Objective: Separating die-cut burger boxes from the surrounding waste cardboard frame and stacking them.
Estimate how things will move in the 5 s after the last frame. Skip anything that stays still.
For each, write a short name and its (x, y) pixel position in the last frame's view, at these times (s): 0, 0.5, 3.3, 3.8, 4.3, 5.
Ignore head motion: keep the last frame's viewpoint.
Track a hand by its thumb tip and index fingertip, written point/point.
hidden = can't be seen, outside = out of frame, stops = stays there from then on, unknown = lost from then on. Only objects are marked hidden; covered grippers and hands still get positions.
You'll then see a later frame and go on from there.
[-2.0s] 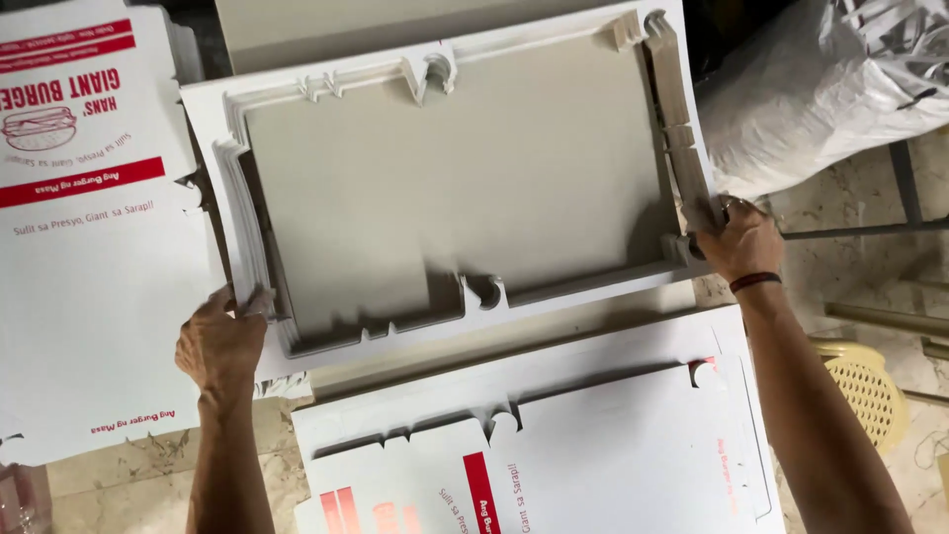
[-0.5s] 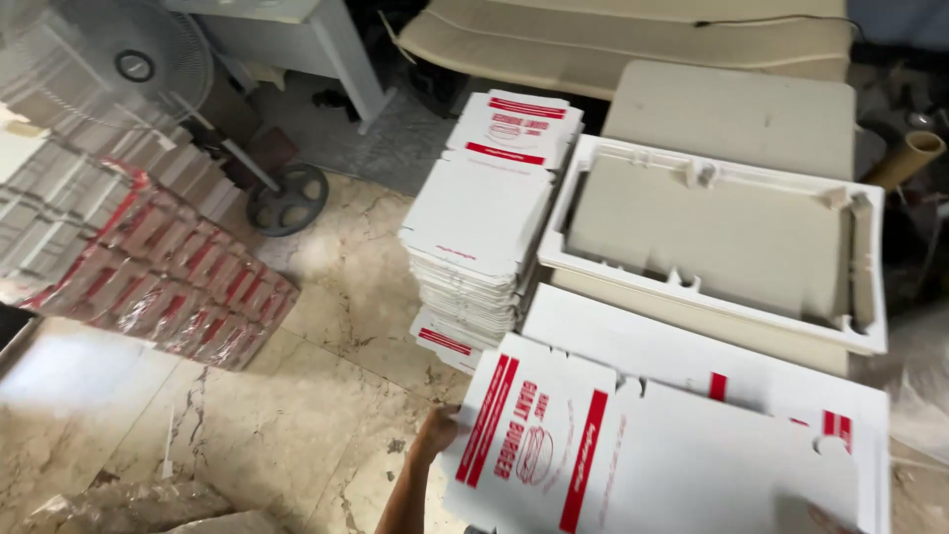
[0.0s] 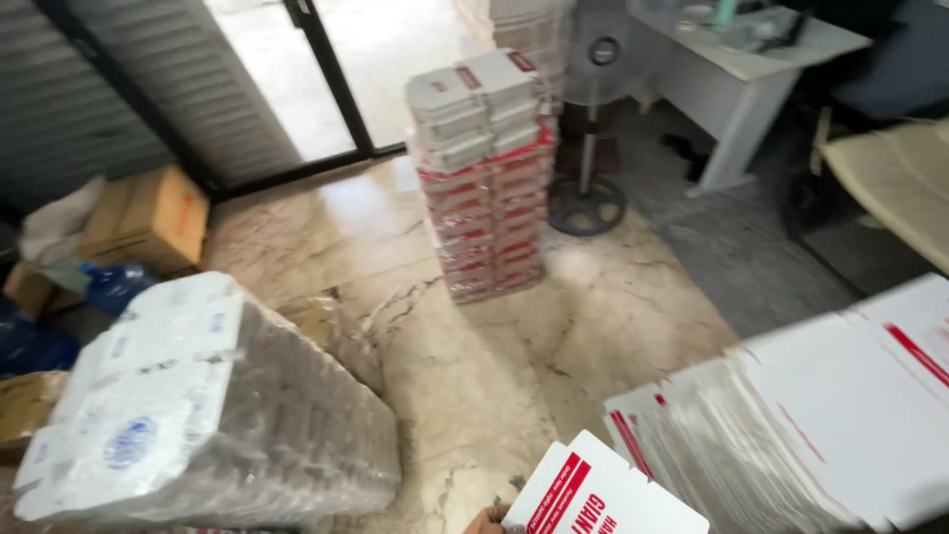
bundle of die-cut burger box blanks: outside (692, 490) (892, 379) stops

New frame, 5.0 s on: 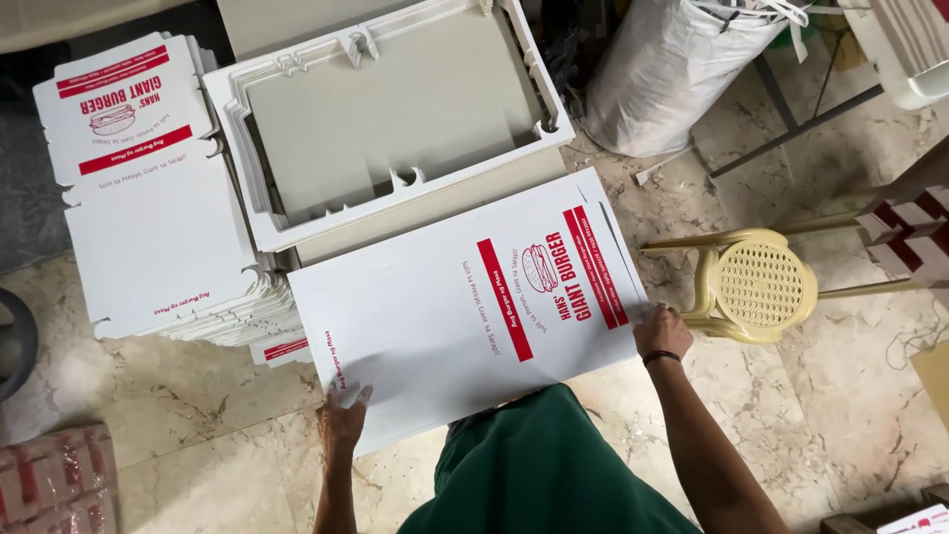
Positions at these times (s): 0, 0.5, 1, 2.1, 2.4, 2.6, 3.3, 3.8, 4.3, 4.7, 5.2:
batch of printed sheets with waste border: (472, 304) (466, 315) (463, 315) (495, 318) (495, 319) (494, 320) (495, 314) (499, 305) (487, 341) stops
left hand: (369, 385)/(335, 380) (342, 400)/(319, 390) (451, 434)/(451, 410) (518, 398)/(550, 399) (498, 401)/(531, 398) (489, 405)/(510, 405) (498, 383)/(508, 374) (396, 431)/(407, 412) (355, 475)/(330, 458) (402, 434)/(364, 436) (616, 332)/(560, 289)
right hand: (654, 328)/(652, 318) (637, 313)/(657, 307) (642, 308)/(662, 305) (658, 304)/(662, 269) (661, 296)/(654, 251) (659, 295)/(651, 250) (750, 352)/(699, 351) (642, 329)/(637, 324) (641, 371)/(639, 358) (647, 362)/(640, 347) (641, 377)/(651, 393)

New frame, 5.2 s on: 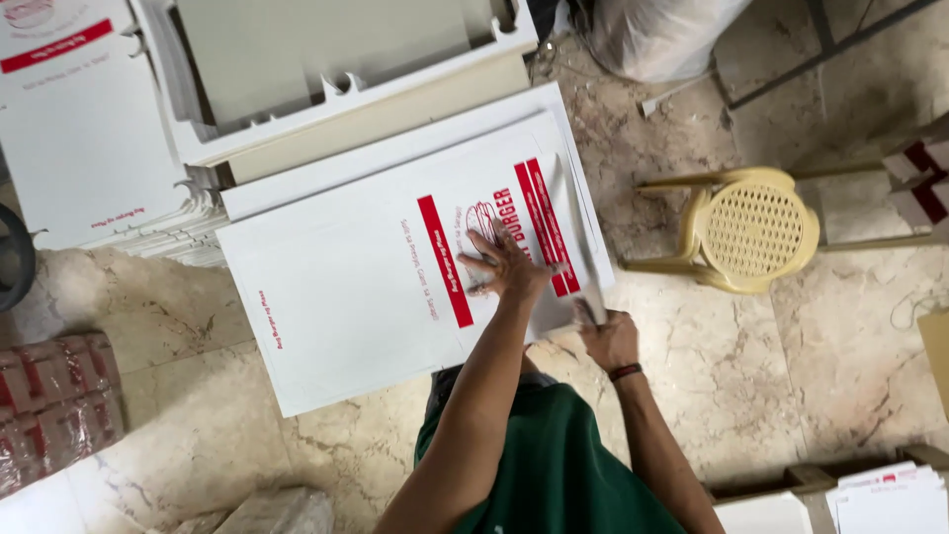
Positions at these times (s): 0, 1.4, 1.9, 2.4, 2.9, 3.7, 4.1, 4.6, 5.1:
batch of printed sheets with waste border: (415, 270) (405, 268) (408, 262) (423, 257) (421, 258) (393, 270) (403, 271) (391, 278) (392, 274)
left hand: (555, 272)/(498, 221) (485, 200)/(493, 148) (497, 228)/(500, 173) (492, 229)/(495, 169) (486, 228)/(492, 169) (401, 358)/(428, 320) (382, 384)/(391, 341) (351, 410)/(361, 365) (355, 402)/(364, 363)
right hand: (577, 320)/(586, 337) (568, 175)/(572, 185) (540, 132)/(548, 139) (516, 145)/(524, 137) (516, 101)/(524, 89) outside outside outside outside

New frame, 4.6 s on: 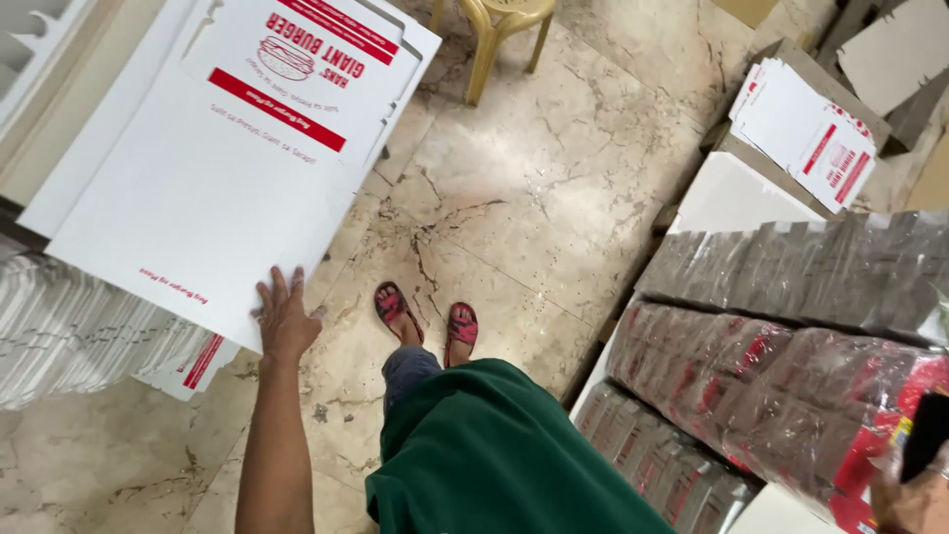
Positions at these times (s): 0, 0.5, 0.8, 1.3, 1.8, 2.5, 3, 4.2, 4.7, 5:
batch of printed sheets with waste border: (245, 156) (246, 157) (249, 146) (254, 155) (238, 131) (269, 140) (264, 132) (259, 132) (257, 142) (259, 148)
left hand: (324, 308)/(297, 266) (322, 302)/(301, 267) (305, 275)/(294, 238) (308, 228)/(325, 180) (310, 208)/(340, 157) (331, 182)/(344, 133) (320, 190)/(342, 145) (301, 199)/(331, 163) (252, 244)/(267, 206) (212, 303)/(222, 255)
right hand: (885, 437)/(945, 430) (809, 402)/(850, 389) (571, 353)/(593, 338) (356, 219)/(368, 204) (347, 209)/(353, 208) (351, 192)/(354, 194) (337, 174)/(350, 199) (312, 179)/(317, 199) (349, 211)/(358, 205) (274, 307)/(292, 298)

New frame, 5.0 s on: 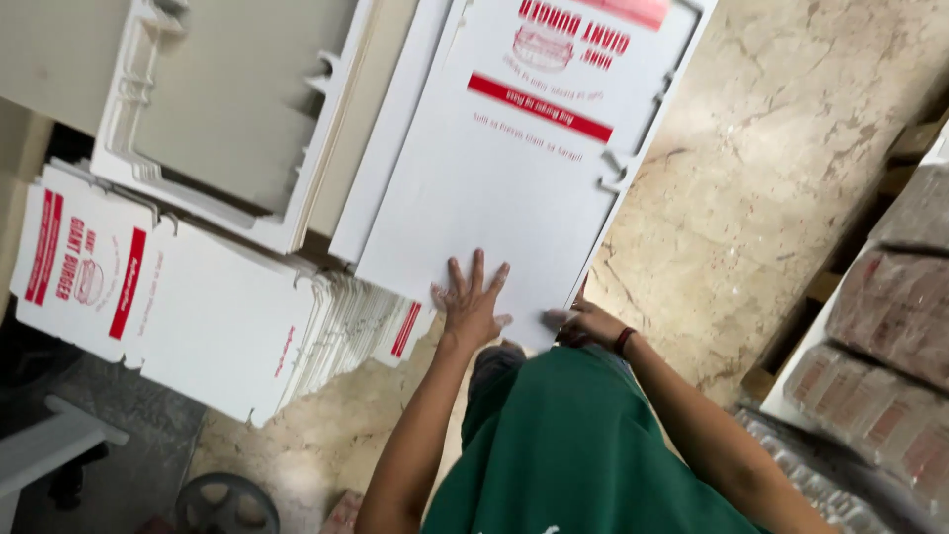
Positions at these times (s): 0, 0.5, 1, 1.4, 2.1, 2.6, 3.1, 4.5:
batch of printed sheets with waste border: (526, 148) (510, 175) (504, 183) (503, 185) (514, 169) (525, 161) (538, 155) (687, 174)
left hand: (508, 317)/(507, 267) (526, 330)/(508, 264) (517, 331)/(509, 257) (520, 329)/(508, 255) (505, 326)/(508, 253) (501, 313)/(509, 256) (442, 213)/(401, 185) (464, 296)/(456, 296)
right hand: (558, 314)/(559, 299) (542, 344)/(542, 343) (540, 342)/(550, 357) (536, 344)/(552, 358) (524, 338)/(536, 357) (547, 354)/(544, 355) (573, 292)/(581, 293) outside

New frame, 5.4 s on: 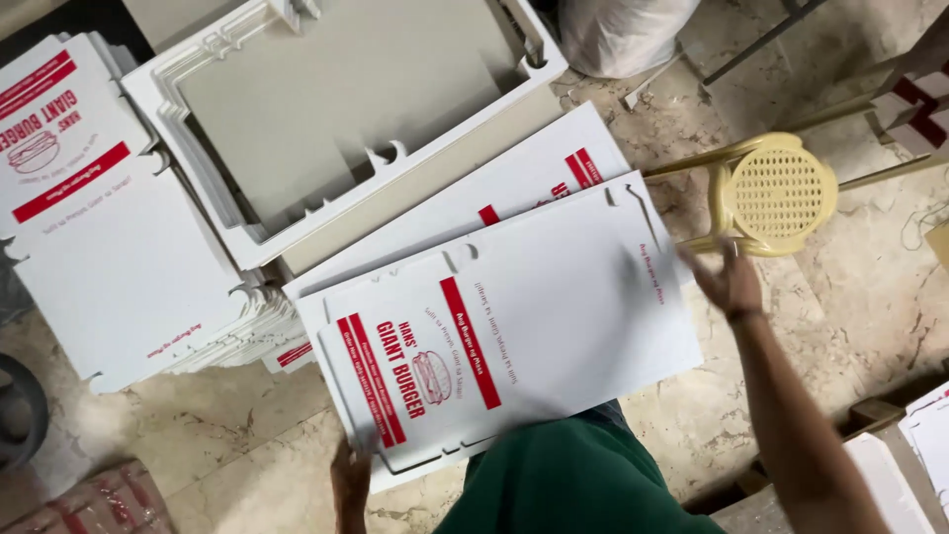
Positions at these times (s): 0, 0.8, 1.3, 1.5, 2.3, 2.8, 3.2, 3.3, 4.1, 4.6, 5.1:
batch of printed sheets with waste border: (497, 329) (503, 308) (501, 311) (494, 314) (501, 299) (512, 299) (512, 294) (510, 295) (516, 282) (503, 294) (493, 295)
left hand: (371, 426)/(341, 425) (424, 437)/(361, 456) (647, 268)/(625, 210) (636, 265)/(628, 207) (662, 308)/(662, 252) (670, 315)/(662, 263) (670, 305)/(658, 252) (669, 303)/(656, 251) (662, 298)/(647, 243) (673, 321)/(657, 269) (667, 316)/(656, 274)
right hand: (671, 256)/(699, 240) (654, 220)/(648, 226) (647, 207)/(641, 204) (650, 209)/(655, 211) (693, 307)/(696, 313) (680, 291)/(697, 298) (704, 307)/(691, 319) (686, 310)/(682, 325) (677, 289)/(669, 307) (673, 303)/(670, 306) (678, 302)/(673, 314)

